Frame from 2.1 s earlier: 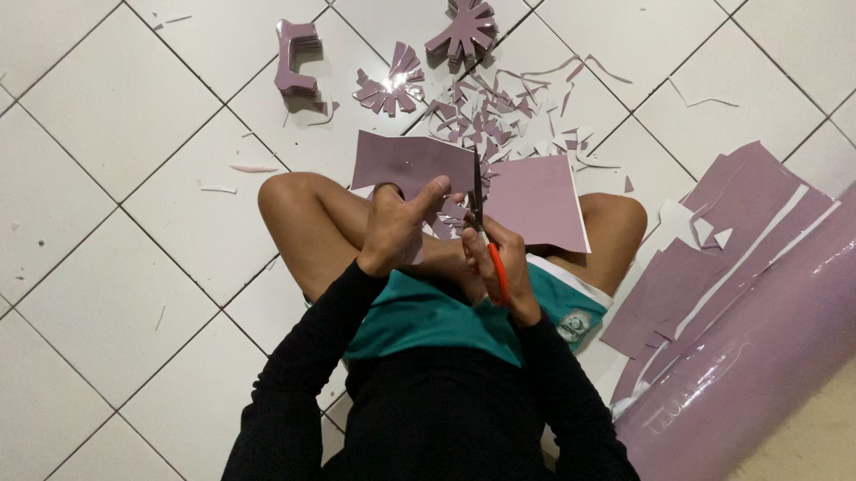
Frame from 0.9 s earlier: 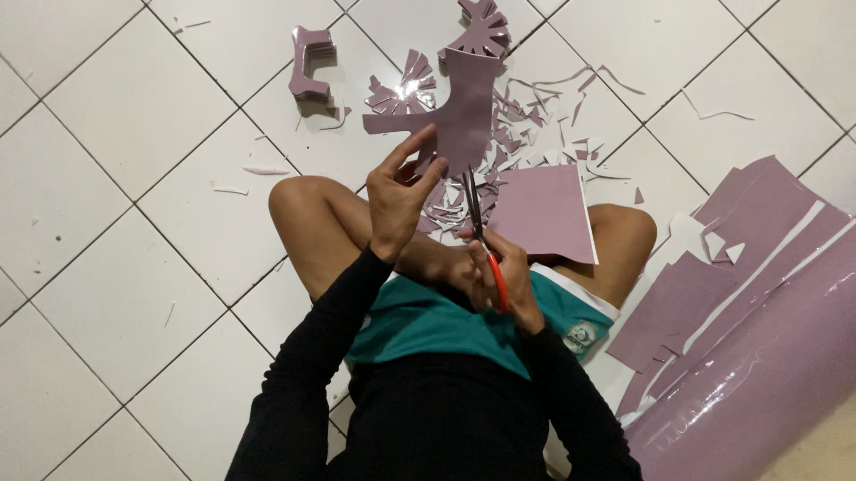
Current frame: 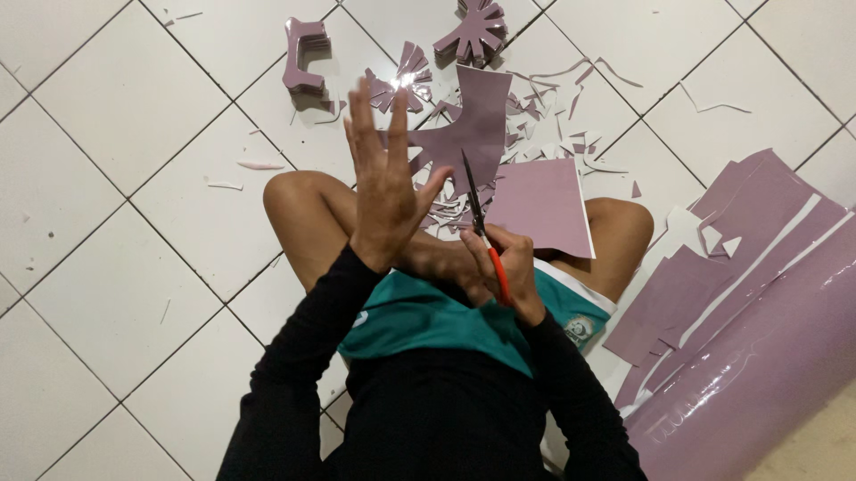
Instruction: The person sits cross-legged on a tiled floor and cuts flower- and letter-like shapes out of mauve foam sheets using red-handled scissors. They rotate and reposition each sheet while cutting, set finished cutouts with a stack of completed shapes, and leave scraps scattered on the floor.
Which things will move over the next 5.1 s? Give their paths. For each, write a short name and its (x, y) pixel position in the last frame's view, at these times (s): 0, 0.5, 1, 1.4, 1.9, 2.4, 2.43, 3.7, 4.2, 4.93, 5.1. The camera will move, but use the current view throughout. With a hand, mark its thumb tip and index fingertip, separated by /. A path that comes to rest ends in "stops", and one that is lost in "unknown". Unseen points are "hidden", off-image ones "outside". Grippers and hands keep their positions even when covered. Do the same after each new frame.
red-handled scissors: (481, 230) (485, 231) (486, 230) (490, 231) (502, 221) (495, 241) (495, 241) (476, 230) (481, 238) stops
mauve foam piece cut into a flower shape: (468, 136) (486, 164) (469, 169) (466, 184) (455, 187) (435, 181) (435, 180) (458, 142) (454, 151) (472, 187) (473, 187)
left hand: (444, 164)/(398, 100) (462, 172)/(472, 138) (463, 166)/(453, 157) (458, 188)/(458, 181) (447, 184)/(458, 189) (427, 187)/(435, 181) (427, 186)/(434, 180) (449, 179)/(439, 146) (449, 171)/(434, 116) (446, 180)/(460, 170) (450, 181)/(458, 171)
right hand: (464, 231)/(467, 228) (470, 230)/(469, 250) (478, 235)/(483, 266) (489, 217)/(472, 236) (492, 222)/(473, 228) (482, 243)/(474, 252) (484, 241)/(477, 254) (464, 232)/(454, 232) (466, 239)/(469, 248) (471, 244)/(481, 267) (472, 244)/(488, 270)

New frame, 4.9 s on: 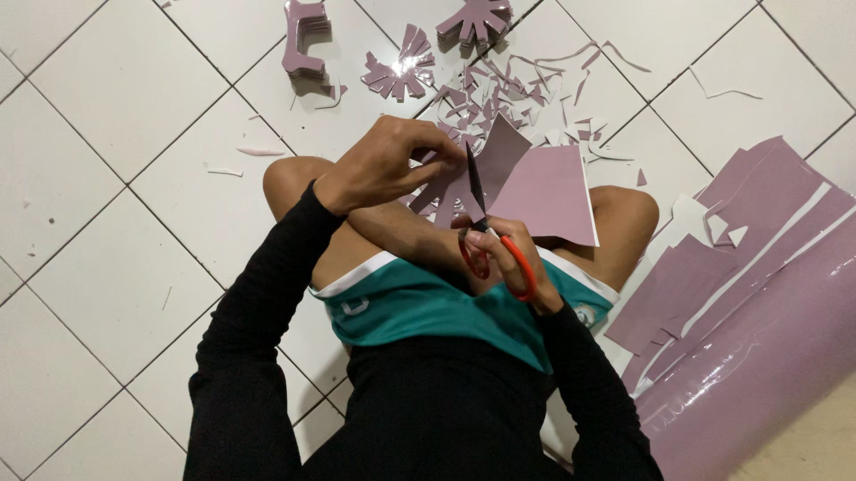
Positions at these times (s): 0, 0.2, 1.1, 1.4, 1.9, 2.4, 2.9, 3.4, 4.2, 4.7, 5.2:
red-handled scissors: (483, 224) (484, 224) (489, 216) (494, 225) (533, 188) (519, 192) (483, 216) (485, 218) (493, 220) (493, 218) (502, 232)
mauve foam piece cut into a flower shape: (475, 174) (476, 173) (471, 174) (477, 179) (471, 201) (448, 121) (451, 122) (456, 126) (472, 165) (471, 177) (494, 185)
left hand: (448, 166)/(462, 156) (452, 167)/(460, 157) (458, 173)/(460, 165) (467, 176)/(462, 164) (454, 193)/(456, 173) (459, 153)/(448, 124) (460, 158)/(448, 121) (464, 166)/(454, 127) (456, 169)/(411, 103) (449, 182)/(449, 155) (472, 208)/(477, 214)
right hand: (473, 231)/(483, 255) (474, 231)/(490, 258) (487, 215)/(470, 231) (495, 211)/(469, 225) (507, 191)/(509, 189) (487, 196)/(497, 180) (472, 224)/(462, 215) (474, 223)/(465, 227) (481, 224)/(480, 250) (486, 224)/(483, 249) (508, 212)/(484, 236)

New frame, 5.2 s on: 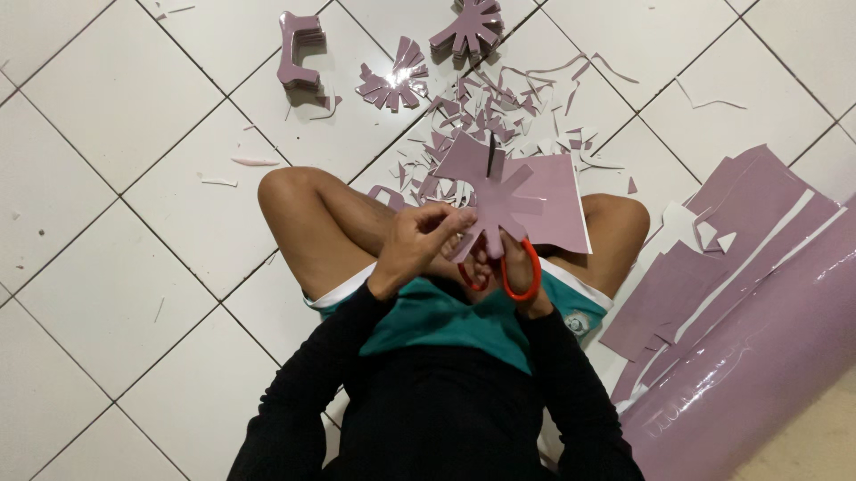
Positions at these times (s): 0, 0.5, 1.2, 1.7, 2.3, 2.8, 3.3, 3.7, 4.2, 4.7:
red-handled scissors: (496, 240) (488, 241) (491, 236) (520, 220) (476, 222) (477, 223) (483, 220) stops
mauve foam piece cut into a flower shape: (488, 194) (479, 206) (445, 220) (362, 68) (417, 121) (421, 125) (439, 146) (447, 157) (452, 168) (463, 173)
left hand: (466, 216)/(472, 223) (466, 186)/(459, 157) (443, 198)/(458, 177) (364, 109)/(356, 100) (450, 175)/(445, 167) (444, 172)/(440, 161) (456, 184)/(447, 172) (458, 188)/(432, 96) (458, 182)/(456, 133) (465, 183)/(467, 146)
right hand: (502, 220)/(478, 244) (488, 229)/(472, 250) (481, 240)/(474, 235) (498, 221)/(507, 206) (463, 224)/(453, 217) (463, 226)/(458, 238) (474, 228)/(451, 217) (475, 235)/(455, 228) (484, 235)/(459, 233) (483, 231)/(459, 232)

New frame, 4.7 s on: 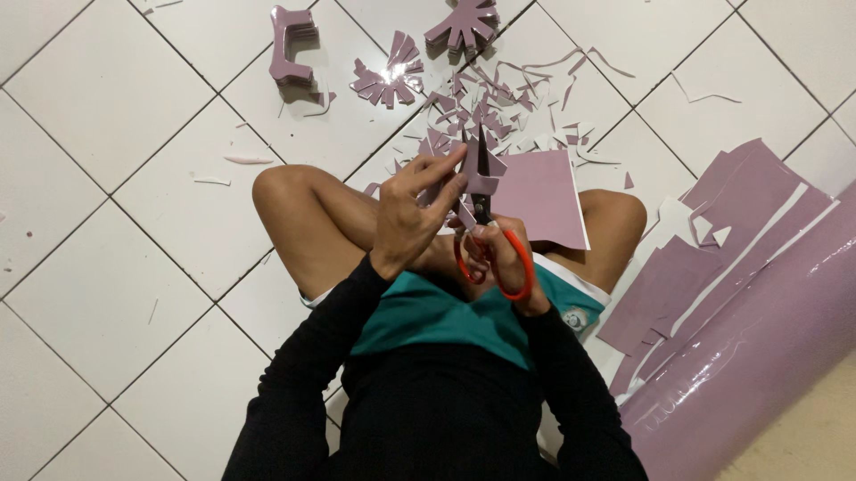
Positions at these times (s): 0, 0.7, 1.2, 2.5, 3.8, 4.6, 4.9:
red-handled scissors: (483, 216) (511, 230) (508, 236) (559, 230) (564, 212) (530, 188) (530, 188)
mauve foam piece cut into a flower shape: (461, 171) (463, 192) (462, 198) (461, 12) (467, 11) hidden hidden
mauve fan-shaped foam cutout: (389, 76) (389, 76) (389, 76) (389, 76) (395, 65) outside outside
left hand: (463, 180)/(464, 143) (443, 189)/(469, 165) (443, 192)/(467, 171) (446, 12)/outside (395, 92)/(391, 74) outside/(446, 3) (461, 8)/(453, 19)
right hand: (481, 228)/(456, 229) (496, 232)/(486, 228) (497, 249)/(493, 240) (548, 231)/(537, 242) (553, 205)/(540, 220) (521, 185)/(511, 198) (520, 184)/(510, 199)

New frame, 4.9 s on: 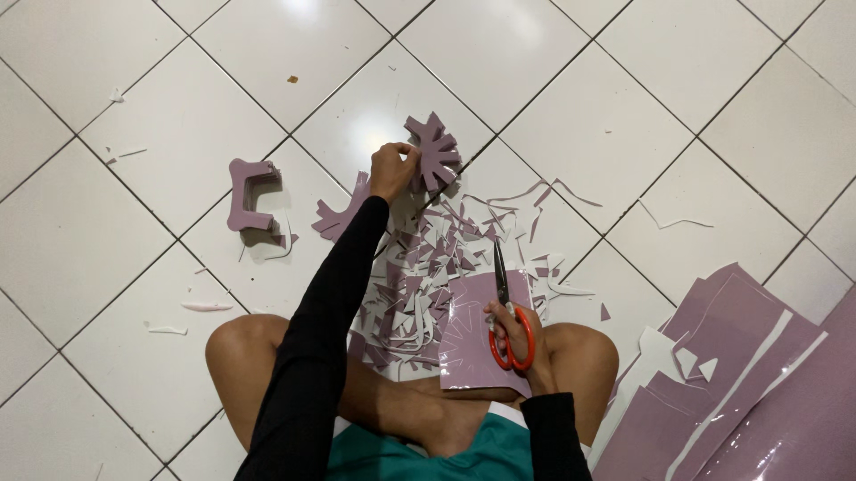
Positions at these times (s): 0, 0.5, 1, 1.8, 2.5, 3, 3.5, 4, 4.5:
red-handled scissors: (507, 306) (503, 305) (503, 299) (522, 302) (485, 401) (485, 387) (473, 410) (465, 421) (464, 420)
mauve fan-shaped foam cutout: (432, 150) (432, 153) (427, 166) stops
mauve rectangular foam sheet: (480, 333) (480, 333) (480, 333) (480, 339) (418, 290) (423, 325) (441, 326) (462, 390) (464, 370)
left hand: (426, 139)/(420, 145) (413, 172)/(412, 152) (387, 168)/(380, 140) (475, 321)/(466, 314) (392, 300)/(390, 266) (400, 329)/(397, 292) (374, 324)/(383, 284) (387, 347)/(410, 289) (393, 350)/(402, 289)
right hand: (496, 304)/(487, 316) (492, 304)/(484, 315) (492, 298)/(486, 312) (513, 295)/(500, 307) (476, 413)/(467, 393) (486, 395)/(464, 397) (477, 419)/(448, 403) (468, 434)/(444, 426) (464, 442)/(463, 447)

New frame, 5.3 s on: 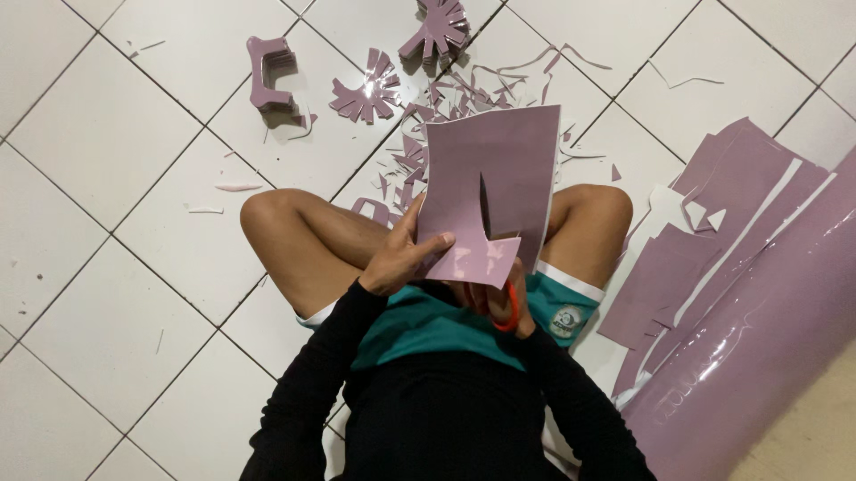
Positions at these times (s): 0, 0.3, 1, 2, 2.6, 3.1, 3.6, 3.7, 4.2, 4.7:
red-handled scissors: (491, 254) (478, 248) (489, 250) (510, 197) (483, 226) (475, 233) (455, 228) (456, 229) stops
mauve rectangular foam sheet: (487, 194) (455, 196) (426, 236) (440, 184) (320, 63) (287, 94) (413, 115) (416, 112) (426, 114) (439, 134)
left hand: (448, 237)/(444, 191) (431, 187)/(439, 176) (429, 223)/(433, 213) (434, 208)/(435, 191) (332, 125)/(331, 119) (315, 150)/(313, 139) (403, 173)/(403, 154) (407, 175)/(404, 155) (414, 178)/(415, 158) (416, 170)/(411, 153)
right hand: (475, 264)/(470, 280) (479, 268)/(463, 280) (487, 263)/(473, 269) (478, 197)/(485, 195) (465, 227)/(468, 231) (458, 238)/(459, 243) (445, 237)/(437, 233) (447, 239)/(438, 235) stops

